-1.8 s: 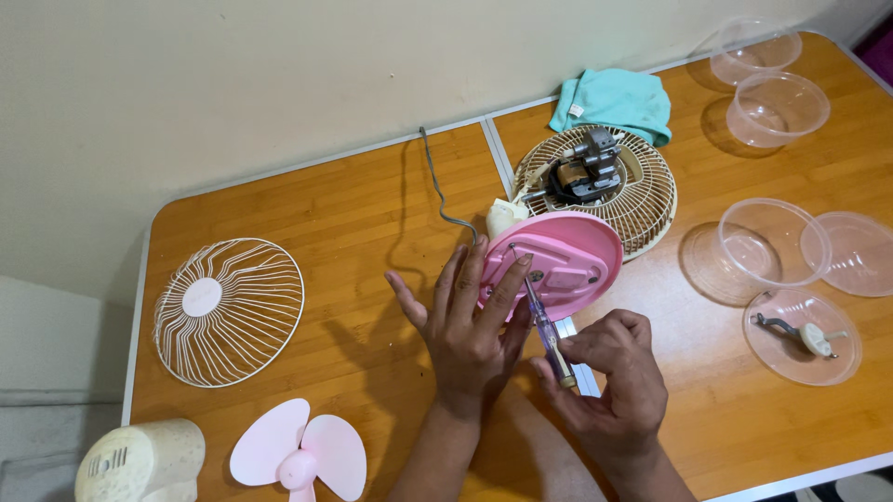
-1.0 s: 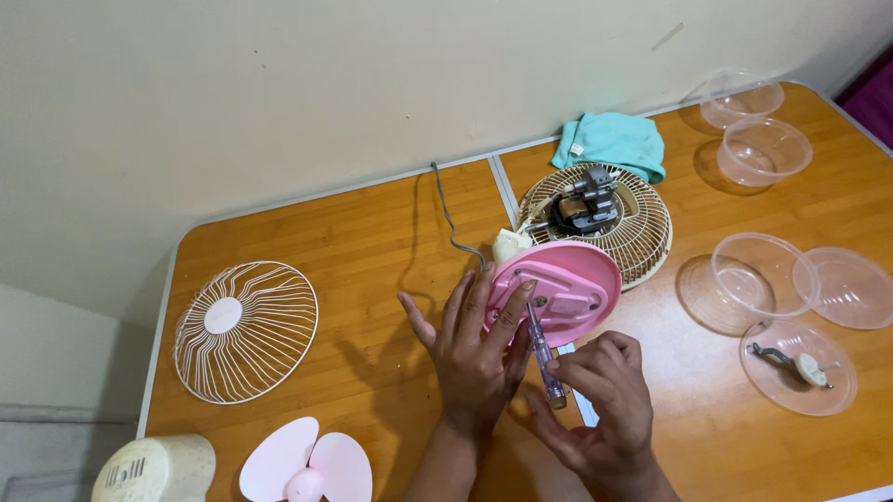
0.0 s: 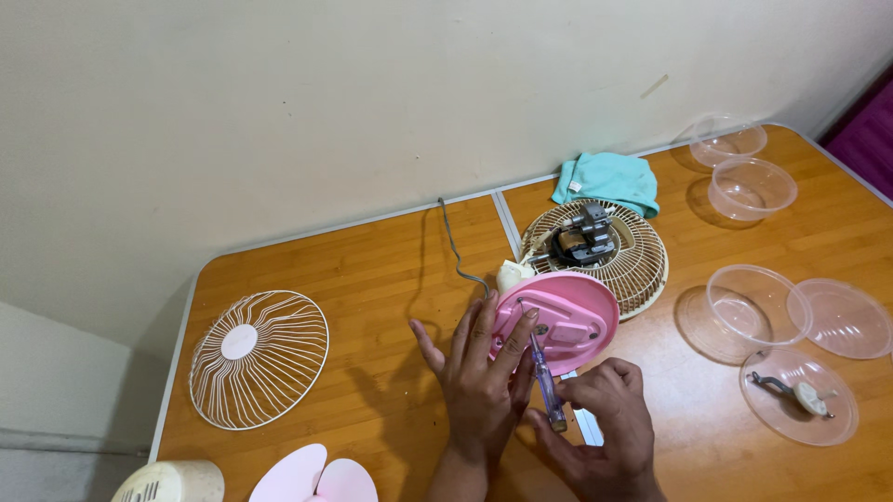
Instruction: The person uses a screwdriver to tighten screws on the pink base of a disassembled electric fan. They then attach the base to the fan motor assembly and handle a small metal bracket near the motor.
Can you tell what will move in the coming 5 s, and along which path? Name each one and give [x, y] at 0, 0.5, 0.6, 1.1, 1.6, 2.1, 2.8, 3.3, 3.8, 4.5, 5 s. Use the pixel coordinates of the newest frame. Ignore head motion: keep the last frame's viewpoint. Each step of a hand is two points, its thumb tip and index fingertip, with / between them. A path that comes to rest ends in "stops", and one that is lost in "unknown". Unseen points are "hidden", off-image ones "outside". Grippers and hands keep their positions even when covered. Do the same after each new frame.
left hand: [532, 351]/[535, 313] [532, 351]/[536, 312] [532, 350]/[536, 312] [535, 352]/[539, 314] [535, 351]/[538, 312] [535, 345]/[515, 322] [532, 349]/[531, 318] [535, 348]/[529, 315] [532, 349]/[533, 317] [538, 351]/[540, 318] [536, 351]/[543, 319]
right hand: [532, 412]/[563, 392] [529, 412]/[562, 395] [526, 420]/[558, 395] [533, 409]/[561, 395] [535, 402]/[563, 393] [541, 401]/[563, 393] [543, 413]/[553, 392] [550, 393]/[579, 394] [543, 406]/[558, 391] [532, 417]/[563, 383] [543, 399]/[572, 389]

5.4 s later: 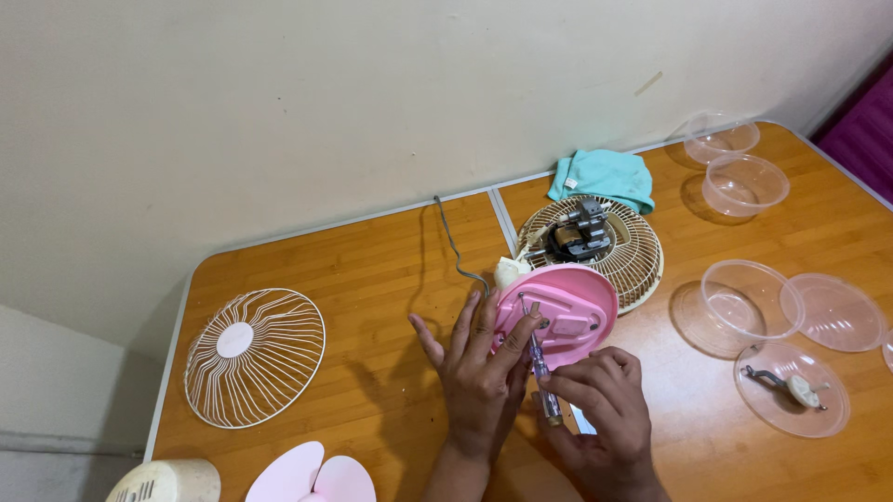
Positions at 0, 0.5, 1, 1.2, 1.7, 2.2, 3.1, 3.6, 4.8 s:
right hand: [540, 406]/[549, 379] [532, 399]/[559, 381] [532, 395]/[554, 379] [529, 401]/[554, 378] [540, 386]/[566, 381] [530, 407]/[546, 380] [540, 396]/[558, 369] [533, 387]/[562, 374] [538, 400]/[547, 375]

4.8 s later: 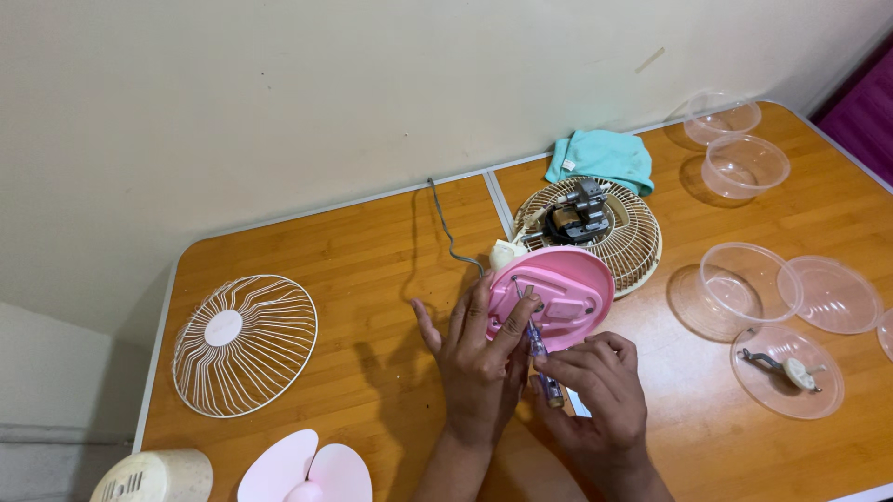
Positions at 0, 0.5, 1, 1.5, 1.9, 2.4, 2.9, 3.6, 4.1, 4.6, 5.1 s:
fan body with pink base, motor and rear grille: [564, 258] [562, 259] [563, 260] [561, 259] [564, 259] [562, 260] [538, 253] [533, 253] [543, 258] stops
screwdriver with clear purple handle: [539, 346] [537, 348] [536, 350] [537, 349] [540, 350] [552, 342] [554, 346] [570, 379] [598, 372] [599, 382] [623, 396]
left hand: [526, 332]/[537, 295] [527, 333]/[538, 296] [524, 334]/[538, 300] [526, 337]/[539, 299] [530, 335]/[541, 297] [488, 316]/[487, 273] [450, 300]/[444, 261] [457, 298]/[435, 255] [601, 393]/[594, 350] [584, 388]/[572, 385] [575, 351]/[538, 334]
right hand: [534, 383]/[543, 359] [527, 379]/[550, 360] [526, 393]/[550, 360] [533, 377]/[554, 367] [533, 374]/[560, 369] [558, 366]/[578, 358] [574, 374]/[583, 361] [591, 391]/[583, 368] [618, 372]/[611, 348] [618, 377]/[609, 358] [645, 361]/[642, 331]

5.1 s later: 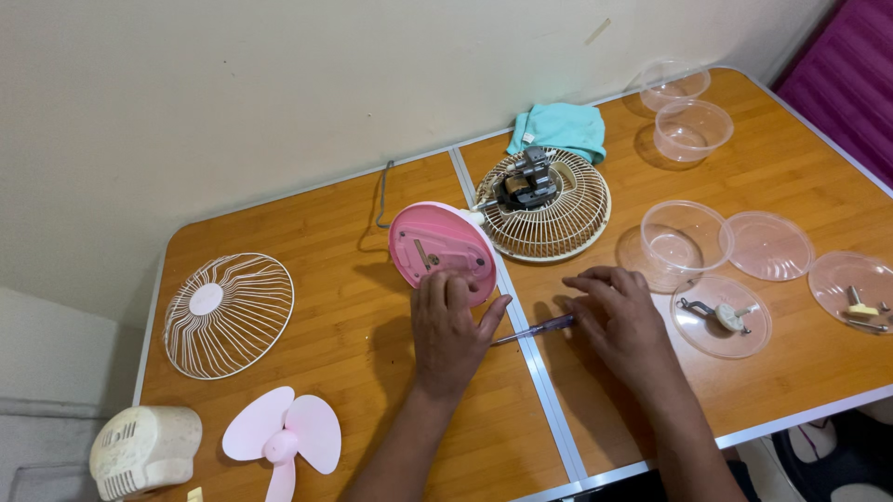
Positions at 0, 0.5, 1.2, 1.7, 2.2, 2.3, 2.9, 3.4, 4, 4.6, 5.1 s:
fan body with pink base, motor and rear grille: [486, 223] [487, 215] [484, 228] [494, 258] [499, 282] [501, 285] [507, 291] [501, 292] [501, 287] [508, 286] [508, 283]
left hand: [510, 301]/[473, 285] [479, 287]/[438, 243] [443, 309]/[421, 285] [441, 347]/[428, 331] [425, 372]/[407, 358] [424, 376]/[407, 367] [420, 376]/[406, 376] [412, 374]/[397, 371] [422, 376]/[410, 375] [438, 383]/[426, 382] [443, 382]/[432, 389]
right hand: [572, 309]/[570, 281] [540, 270]/[541, 205] [553, 268]/[544, 226] [571, 297]/[570, 261] [593, 331]/[591, 296] [602, 339]/[599, 307] [621, 356]/[616, 324] stops

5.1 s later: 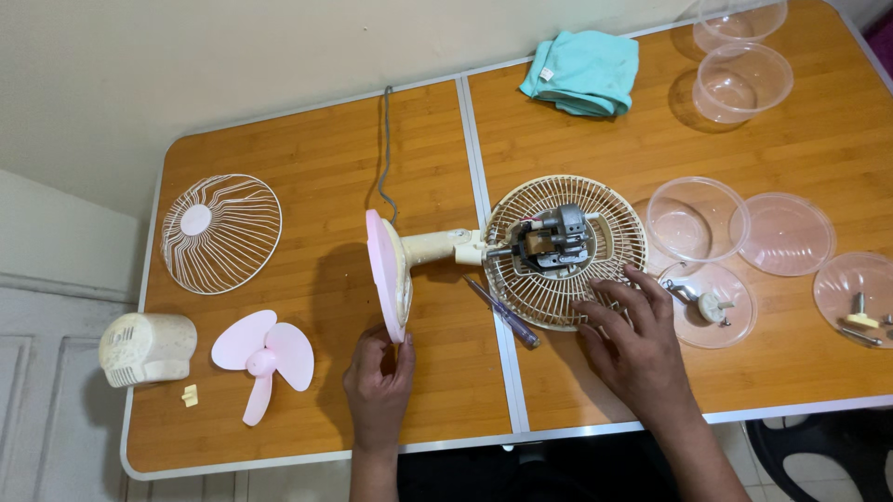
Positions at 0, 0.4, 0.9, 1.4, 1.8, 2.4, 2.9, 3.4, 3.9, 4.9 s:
left hand: [407, 336]/[395, 342] [413, 338]/[399, 343] [419, 338]/[408, 350] [420, 336]/[404, 340] [418, 338]/[403, 343] [417, 342]/[402, 339] [414, 341]/[402, 339] [423, 340]/[390, 320] [420, 326]/[383, 309] [410, 294]/[380, 265]
right hand: [582, 331]/[580, 305] [582, 330]/[579, 305] [580, 333]/[580, 308] [575, 332]/[576, 309] [574, 332]/[575, 308] [572, 334]/[573, 307] [572, 333]/[570, 307] [569, 335]/[568, 309] [562, 319]/[566, 288] [531, 261]/[540, 205]

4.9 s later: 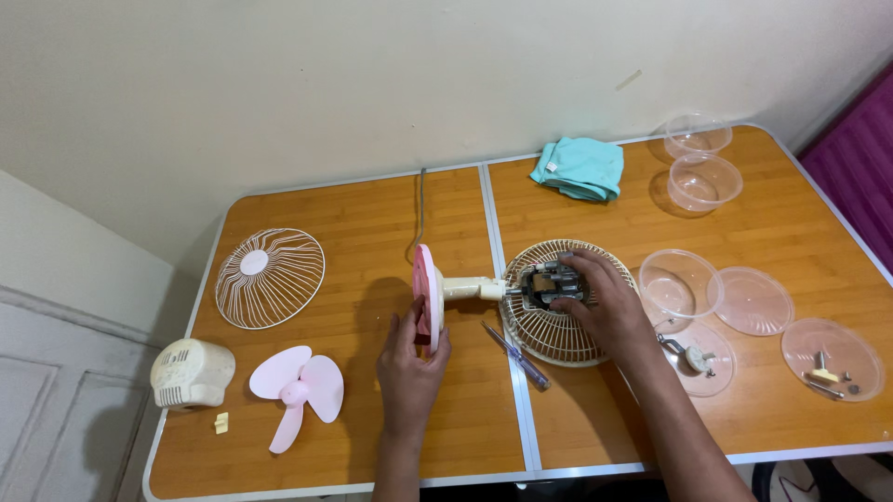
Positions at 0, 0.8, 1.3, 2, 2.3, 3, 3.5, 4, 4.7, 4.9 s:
fan body with pink base, motor and rear grille: [501, 290] [497, 277] [495, 273] [500, 267] [502, 267] [507, 263] [510, 259] [510, 258] [506, 269] [508, 269]
left hand: [443, 329]/[421, 300] [447, 343]/[422, 312] [459, 351]/[430, 317] [447, 359]/[414, 314] [422, 343]/[403, 300] [446, 339]/[443, 318] [436, 342]/[429, 318] [433, 337]/[432, 326] [430, 332]/[425, 332] [434, 331]/[424, 322]
right hand: [553, 307]/[563, 259] [552, 298]/[565, 252] [553, 295]/[565, 248] [555, 297]/[573, 256] [554, 298]/[572, 260] [562, 296]/[582, 252] [567, 290]/[588, 244] [566, 288]/[589, 245] [564, 294]/[584, 250] [565, 293]/[585, 250]

